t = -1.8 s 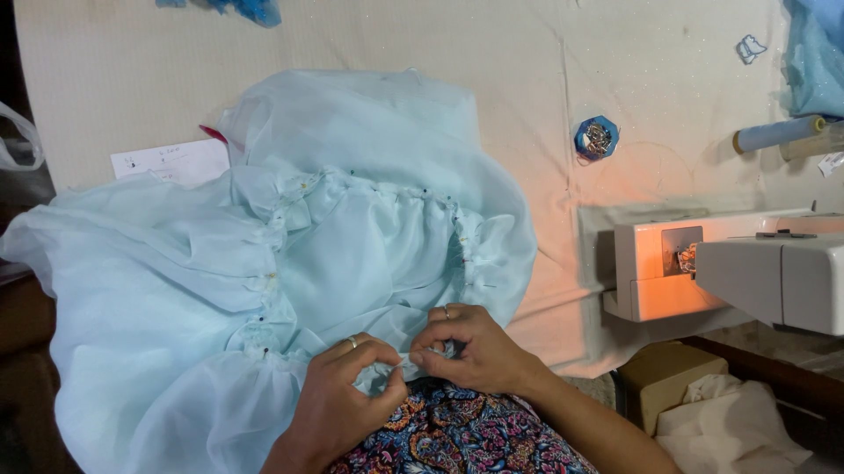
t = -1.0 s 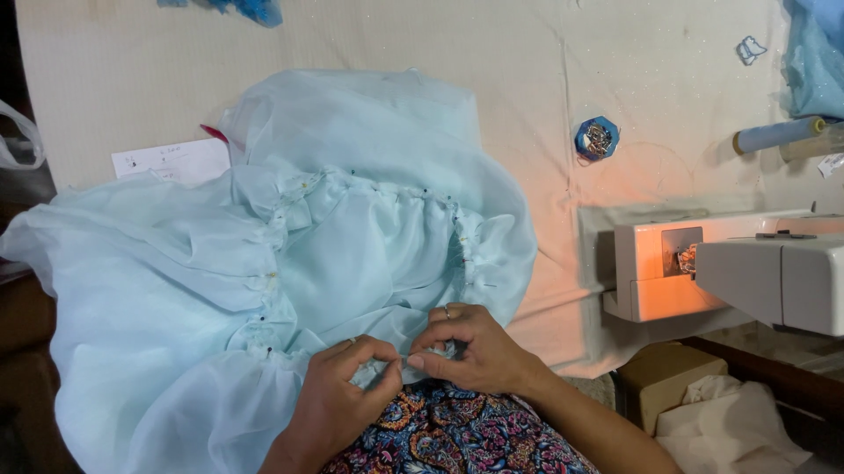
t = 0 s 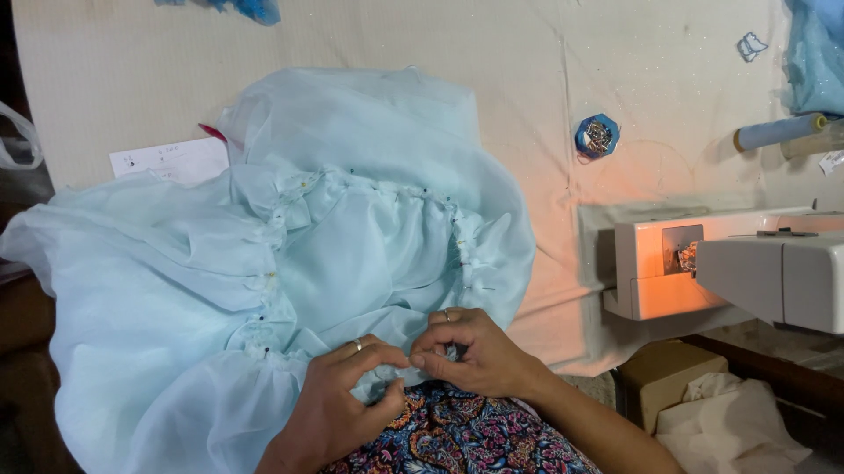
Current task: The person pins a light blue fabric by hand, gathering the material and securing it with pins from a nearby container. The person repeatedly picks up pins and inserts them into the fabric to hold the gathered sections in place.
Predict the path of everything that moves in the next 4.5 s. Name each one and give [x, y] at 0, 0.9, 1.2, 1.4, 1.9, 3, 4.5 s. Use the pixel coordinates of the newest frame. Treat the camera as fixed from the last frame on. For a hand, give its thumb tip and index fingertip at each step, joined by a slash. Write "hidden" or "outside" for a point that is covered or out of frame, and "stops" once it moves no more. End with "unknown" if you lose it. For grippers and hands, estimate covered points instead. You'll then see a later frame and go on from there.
light blue gathered fabric: [283, 270] [284, 270] [283, 269] [283, 269] [282, 269] [287, 263] [371, 201]
left hand: [399, 381]/[406, 365] [404, 386]/[399, 360] [408, 383]/[402, 368] [403, 381]/[402, 373] [404, 381]/[401, 369] [382, 372]/[391, 387] unknown
right hand: [412, 360]/[411, 360] [412, 364]/[410, 362] [412, 364]/[409, 363] [417, 375]/[410, 356] [412, 378]/[411, 371] [426, 377]/[427, 369] [438, 336]/[428, 330]

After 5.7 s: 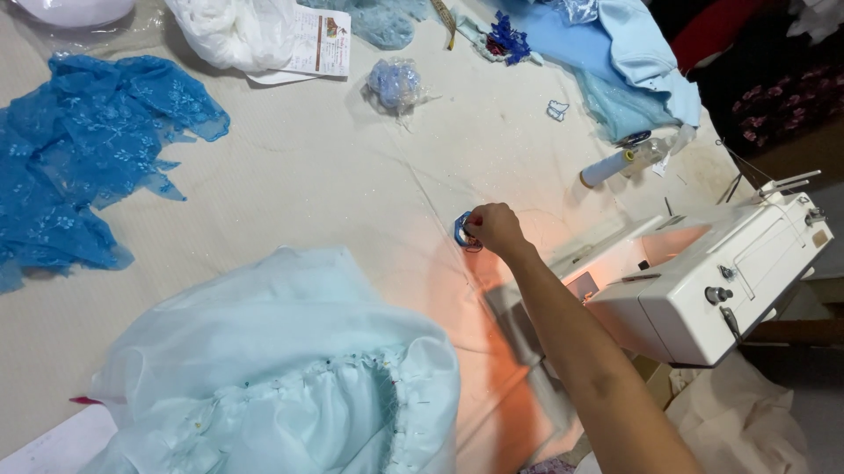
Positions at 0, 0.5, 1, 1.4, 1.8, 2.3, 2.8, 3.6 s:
light blue gathered fabric: hidden hidden [252, 431] [253, 451] outside outside outside outside
pink-headed sewing pin: hidden [483, 215] [464, 320] [458, 335] outside outside outside outside
right hand: [470, 229]/[470, 226] [487, 217]/[487, 210] [468, 320]/[465, 311] [458, 332]/[460, 322] [401, 462]/[399, 460] outside outside outside

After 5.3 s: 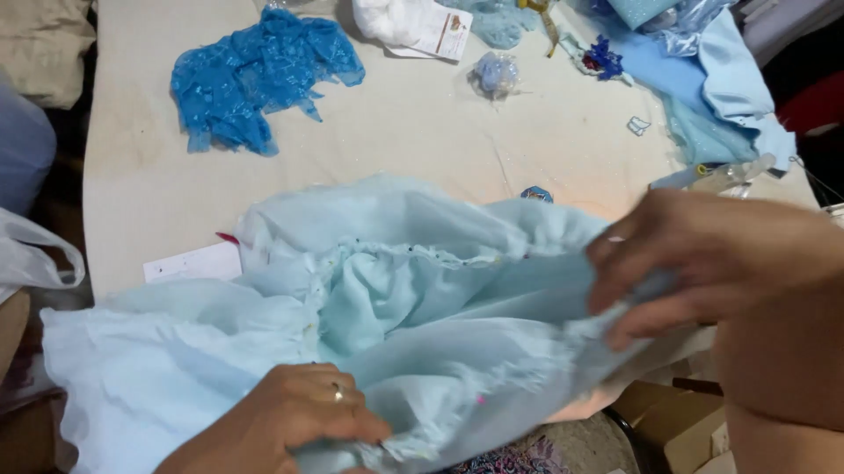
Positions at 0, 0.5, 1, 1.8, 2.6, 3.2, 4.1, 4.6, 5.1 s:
light blue gathered fabric: [343, 329] [331, 340] [317, 334] stops
left hand: [312, 460]/[391, 441] [272, 422]/[272, 424] [355, 381]/[361, 353] [377, 399]/[380, 379] [372, 392]/[383, 379] [378, 398]/[383, 382] [370, 394]/[375, 395] [379, 393]/[392, 386] [380, 393]/[386, 392]
right hand: [617, 350]/[593, 331] [423, 366]/[426, 359] [413, 370]/[405, 346] [392, 388]/[397, 377] [401, 393]/[400, 392] [393, 389]/[392, 377] [397, 390]/[392, 391] stops

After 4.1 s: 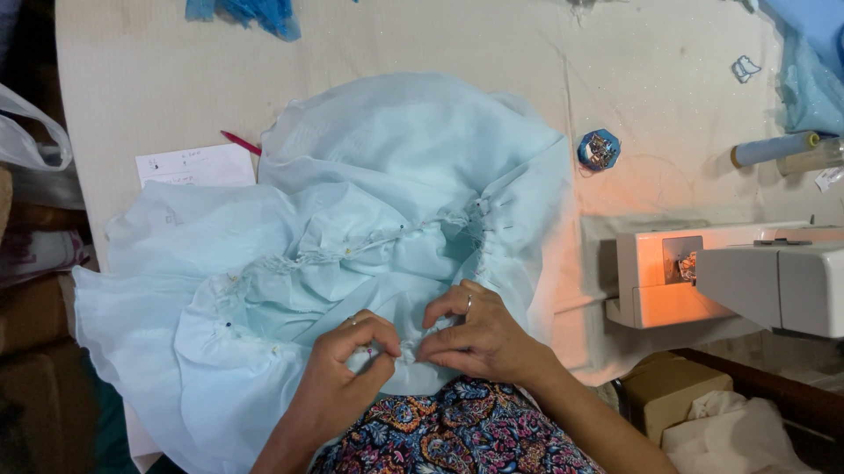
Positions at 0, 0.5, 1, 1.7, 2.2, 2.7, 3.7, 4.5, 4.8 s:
left hand: [390, 354]/[397, 359] [399, 354]/[414, 347] [400, 352]/[407, 352] [389, 353]/[408, 362] [399, 361]/[412, 354] [403, 366]/[409, 363] [400, 363]/[404, 362] [396, 357]/[403, 359] [401, 359]/[410, 364]
right hand: [422, 357]/[416, 355] [427, 366]/[419, 365] [421, 363]/[415, 361] [421, 357]/[417, 352] [430, 372]/[416, 370] [421, 373]/[416, 364] [421, 370]/[419, 363] [429, 378]/[420, 376] [432, 374]/[421, 370]

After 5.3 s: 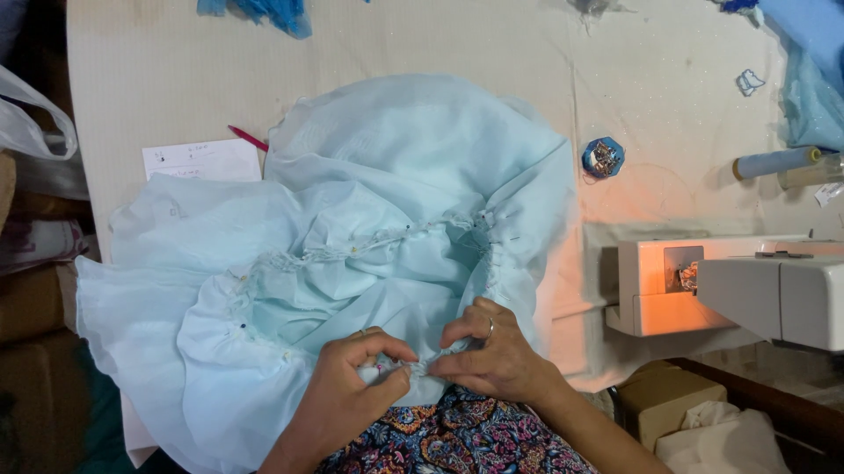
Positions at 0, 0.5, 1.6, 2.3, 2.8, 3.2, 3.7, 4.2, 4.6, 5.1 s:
left hand: [406, 373]/[418, 366] [411, 364]/[416, 368] [410, 360]/[418, 367] [414, 372]/[416, 373] [410, 384]/[417, 372] [412, 382]/[417, 371] [410, 379]/[416, 371] [418, 375]/[420, 374] [412, 356]/[414, 366] [415, 356]/[421, 365]

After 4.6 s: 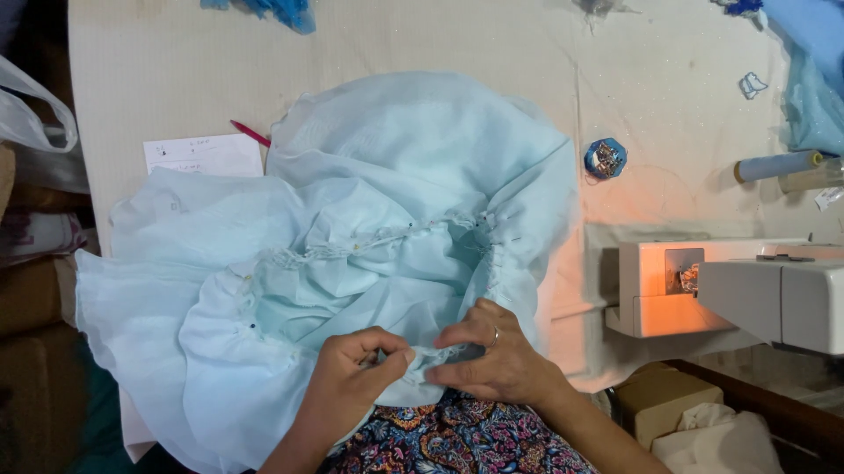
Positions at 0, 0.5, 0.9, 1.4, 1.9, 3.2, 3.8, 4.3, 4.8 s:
right hand: [443, 380]/[424, 376] [436, 372]/[430, 366] [440, 374]/[430, 371] [434, 375]/[434, 368] [438, 383]/[431, 377] [425, 383]/[433, 364] [429, 374]/[431, 365] [428, 374]/[427, 360] [431, 370]/[434, 361]

